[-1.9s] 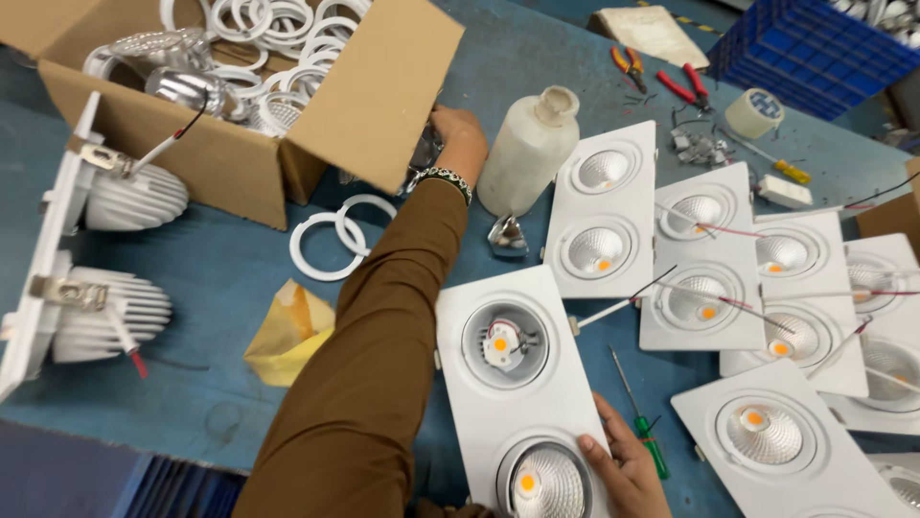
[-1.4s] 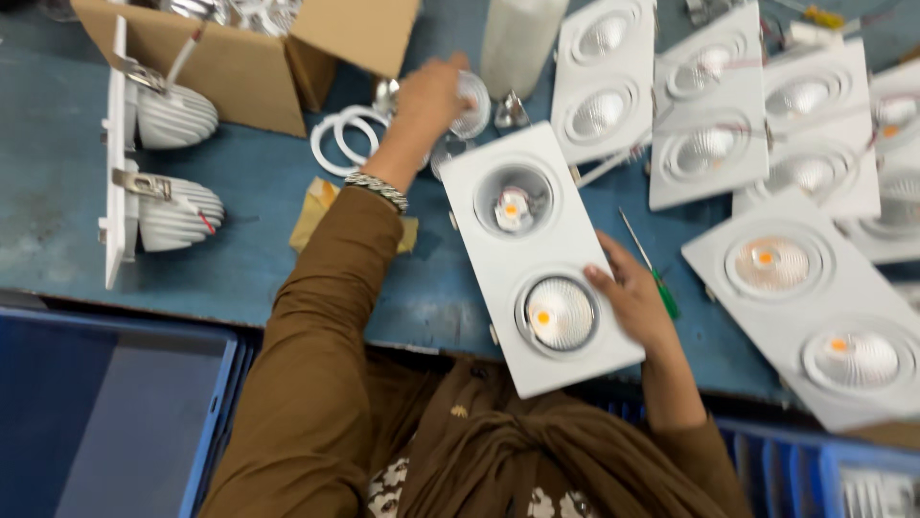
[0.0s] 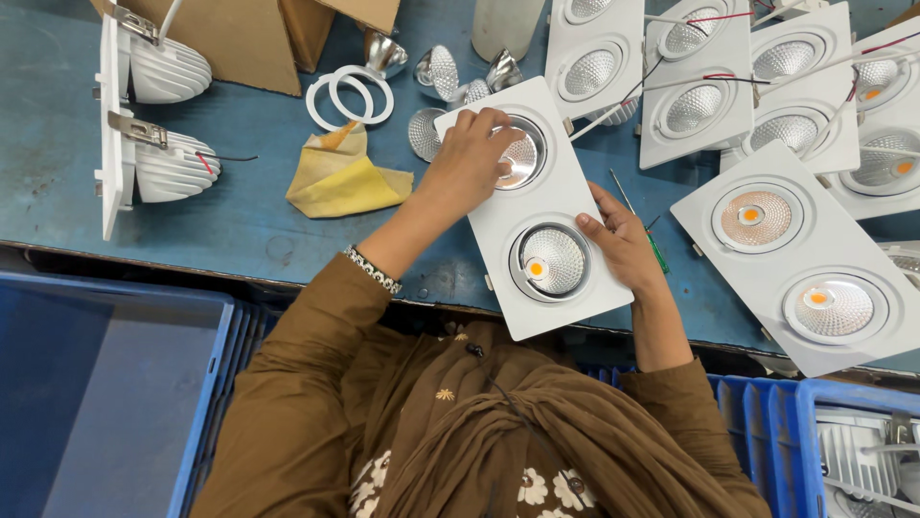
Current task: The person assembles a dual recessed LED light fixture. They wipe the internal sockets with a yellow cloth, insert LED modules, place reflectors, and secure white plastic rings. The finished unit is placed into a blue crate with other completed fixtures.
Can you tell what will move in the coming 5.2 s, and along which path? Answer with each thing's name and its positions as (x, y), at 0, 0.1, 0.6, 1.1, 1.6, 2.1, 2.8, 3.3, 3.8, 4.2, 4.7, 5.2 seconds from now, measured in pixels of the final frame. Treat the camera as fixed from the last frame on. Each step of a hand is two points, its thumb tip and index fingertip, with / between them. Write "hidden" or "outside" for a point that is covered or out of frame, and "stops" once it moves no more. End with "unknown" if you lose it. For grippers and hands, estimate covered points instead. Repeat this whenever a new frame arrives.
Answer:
white dual LED light fixture: (532, 209) (532, 208) (531, 205) (533, 212) (527, 209) (529, 207) (530, 207) (525, 209) (525, 200) (498, 208) stops
white plastic ring: (361, 95) (361, 95) (361, 95) (361, 95) (361, 95) (361, 95) (370, 92) (533, 200) (365, 285) (368, 244) (368, 237) (369, 308)
left hand: (504, 174)/(521, 136) (508, 181)/(517, 138) (495, 177)/(518, 142) (484, 178)/(514, 154) (480, 174)/(507, 164) (324, 115)/(316, 114) (336, 107)/(337, 109) (493, 215)/(495, 216) (419, 293)/(406, 264) (443, 262)/(421, 246) (439, 256)/(419, 246) (418, 312)/(411, 294)
right hand: (577, 218)/(578, 183) (577, 217)/(579, 183) (577, 217)/(578, 182) (577, 225)/(579, 186) (575, 224)/(574, 184) (575, 217)/(573, 182) (576, 217)/(577, 184) (585, 217)/(581, 200) (583, 225)/(567, 226) (530, 260)/(525, 244) (587, 147)/(588, 127) (515, 128)/(540, 124)

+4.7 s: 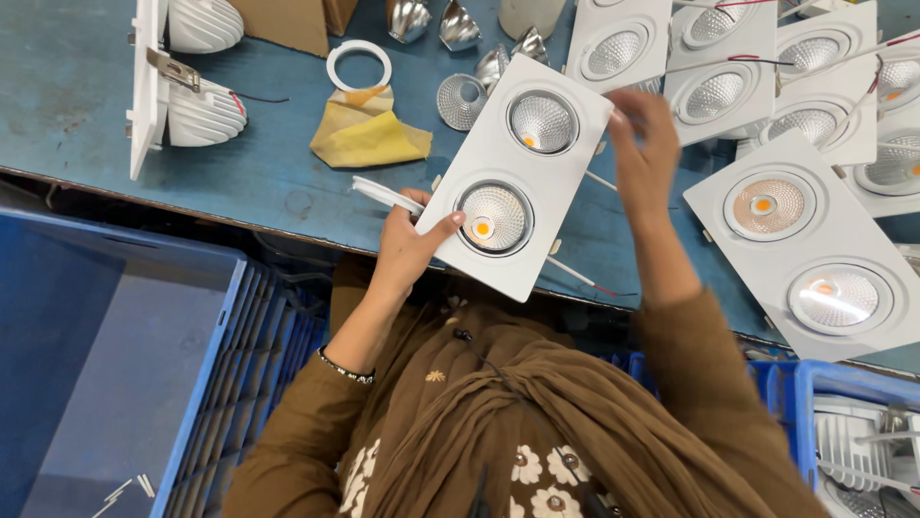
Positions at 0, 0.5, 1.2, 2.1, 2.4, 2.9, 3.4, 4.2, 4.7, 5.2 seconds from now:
white dual LED light fixture: (517, 173) (514, 178) (511, 184) (510, 175) (511, 177) (509, 175) (501, 171) (493, 173) stops
silver faceted reflector cup: (542, 122) (549, 134) (547, 227) (545, 220) (545, 222) (544, 221) (525, 223) stops
white plastic ring: (388, 196) (384, 266) (407, 51) (545, 206) (527, 202) (531, 205) (532, 217) (528, 221) (535, 226) (523, 226)
left hand: (458, 216)/(438, 206) (434, 269)/(427, 253) (443, 88)/(440, 84) (523, 184)/(544, 182) (525, 176)/(532, 173) (564, 245)/(530, 157) (540, 258)/(537, 170) (538, 263)/(530, 184) (580, 206)/(559, 125) (596, 211)/(570, 130)
right hand: (614, 116)/(617, 97) (540, 99)/(566, 99) (596, 233)/(585, 232) (607, 229)/(588, 222) (610, 228)/(588, 223) (601, 234)/(581, 226) (579, 248)/(557, 241) (572, 252)/(547, 251) (591, 254)/(548, 239) (588, 250)/(543, 241)

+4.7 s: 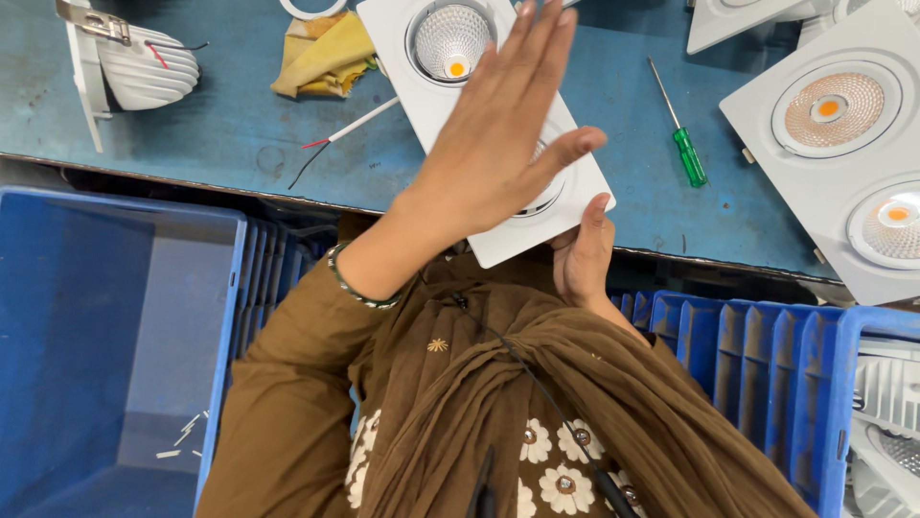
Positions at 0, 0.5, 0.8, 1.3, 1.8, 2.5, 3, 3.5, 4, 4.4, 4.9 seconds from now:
white plastic ring: (312, 3) (312, 3) (312, 3) (312, 3) (312, 3) (312, 3) (312, 3) (312, 3) (312, 3) (312, 3) outside
left hand: (581, 152)/(548, 44) (606, 152)/(567, 46) (557, 132)/(521, 47) (506, 127)/(499, 81) (514, 128)/(514, 86) (492, 118)/(496, 81) (477, 120)/(473, 64) (475, 122)/(477, 76) (471, 125)/(473, 77) (348, 22)/outside outside
right hand: (607, 201)/(558, 185) (604, 196)/(552, 188) (596, 201)/(548, 196) (624, 81)/(624, 168) (549, 89)/(575, 177) (636, 5)/(635, 95) (530, 15)/(548, 85) (650, 81)/(644, 149) (569, 148)/(573, 134) (579, 141)/(569, 145) (578, 153)/(569, 154)

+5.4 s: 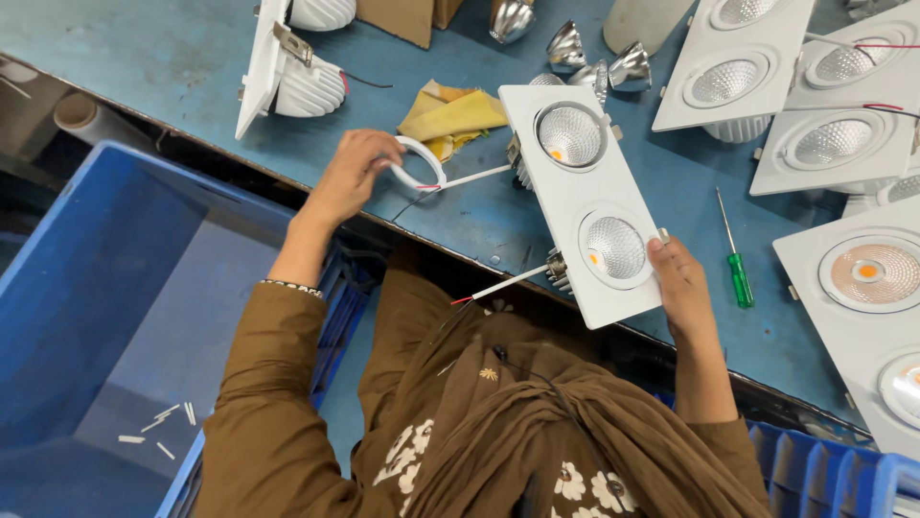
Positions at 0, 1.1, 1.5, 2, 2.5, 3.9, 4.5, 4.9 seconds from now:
white dual LED light fixture: (592, 194) (584, 192) (588, 194) (584, 197) (570, 206) stops
silver faceted reflector cup: (615, 248) (606, 244) (609, 246) (610, 250) (579, 263) (569, 263) stops
white plastic ring: (615, 248) (606, 244) (609, 246) (610, 250) (579, 263) (569, 263) stops
white plastic ring: (414, 164) (429, 188) (419, 184) (357, 122) (568, 141) (563, 137) (565, 139) hidden
left hand: (388, 164)/(398, 159) (461, 220)/(413, 158) (441, 225)/(413, 154) (387, 156)/(340, 84) (579, 179)/(558, 90) (580, 188)/(565, 100) (619, 151)/(578, 63) (639, 151)/(591, 82)
right hand: (657, 243)/(638, 243) (648, 239)/(632, 242) (650, 241)/(632, 249) (657, 246)/(642, 234) (638, 274)/(631, 252) (622, 274)/(622, 245) stops

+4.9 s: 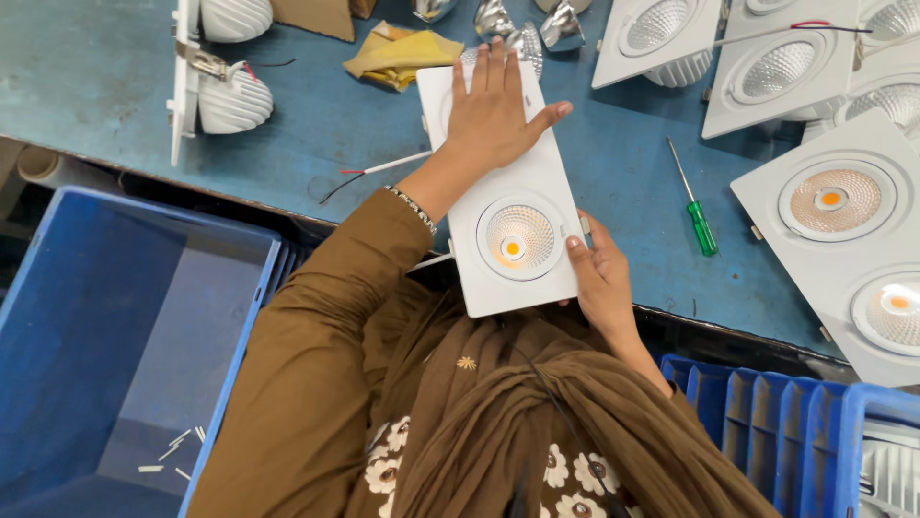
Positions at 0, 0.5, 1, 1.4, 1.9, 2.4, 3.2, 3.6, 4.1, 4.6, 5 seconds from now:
white dual LED light fixture: (502, 177) (499, 178) (497, 183) (504, 185) (508, 196) (529, 226) (534, 225) (557, 212) (553, 239) (567, 245) (549, 231)
silver faceted reflector cup: (519, 237) (515, 239) (516, 244) (520, 242) (525, 253) (542, 295) (520, 283) (515, 270) (620, 264) (658, 282) (626, 266)
white plastic ring: (519, 237) (515, 239) (516, 244) (520, 242) (525, 253) (542, 295) (520, 283) (515, 270) (620, 264) (662, 283) (629, 264)
white plastic ring: hidden hidden hidden (488, 121) (493, 133) (515, 164) (542, 181) (598, 164) (491, 226) (517, 236) (500, 219)
left hand: (566, 113)/(508, 50) (556, 104)/(499, 36) (553, 116)/(499, 46) (472, 53)/(466, 26) (453, 185)/(436, 163) (463, 225)/(453, 167) (472, 231)/(448, 168) (525, 202)/(511, 129) (606, 223)/(617, 200) (433, 197)/(430, 193) (442, 158)/(446, 153)
right hand: (572, 239)/(565, 214) (569, 242)/(565, 214) (569, 243)/(566, 215) (573, 242)/(572, 215) (580, 257)/(578, 224) (593, 311)/(623, 285) (565, 290)/(596, 260) (553, 274)/(565, 251) (679, 284)/(661, 291) (553, 232)/(571, 198) (566, 200)/(595, 189)

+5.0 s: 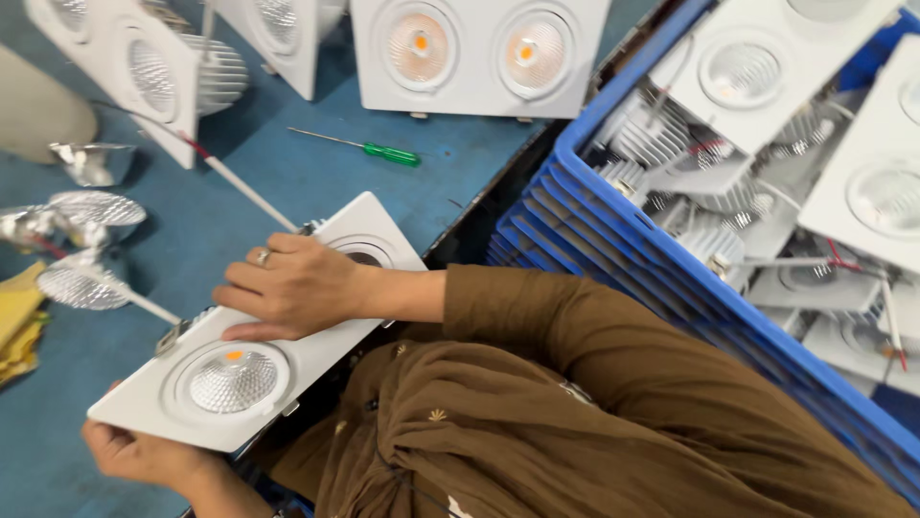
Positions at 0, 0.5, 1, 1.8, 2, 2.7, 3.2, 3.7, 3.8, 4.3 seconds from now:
white dual LED light fixture: (280, 324) (289, 318) (273, 304) outside outside outside outside outside (909, 259) (892, 244)
silver faceted reflector cup: (362, 258) (365, 254) (539, 286) outside outside outside outside outside outside outside
white plastic ring: (362, 253) (365, 250) (538, 284) outside outside outside outside outside outside outside
white plastic ring: (233, 380) (242, 371) (225, 347) outside outside outside (897, 225) (844, 226) (830, 241) (820, 234)
left hand: (130, 400)/(129, 390) (188, 372)/(175, 359) (187, 353)/(164, 334) (382, 197)/(368, 182) (453, 176)/(466, 141) (440, 175)/(455, 166) (443, 174)/(461, 164) (451, 166)/(469, 157) (454, 164)/(471, 157) (457, 165)/(478, 151)
right hand: (225, 338)/(233, 296) (234, 327)/(244, 287) (243, 318)/(207, 279) outside outside outside outside outside (915, 263)/outside (913, 259)/outside

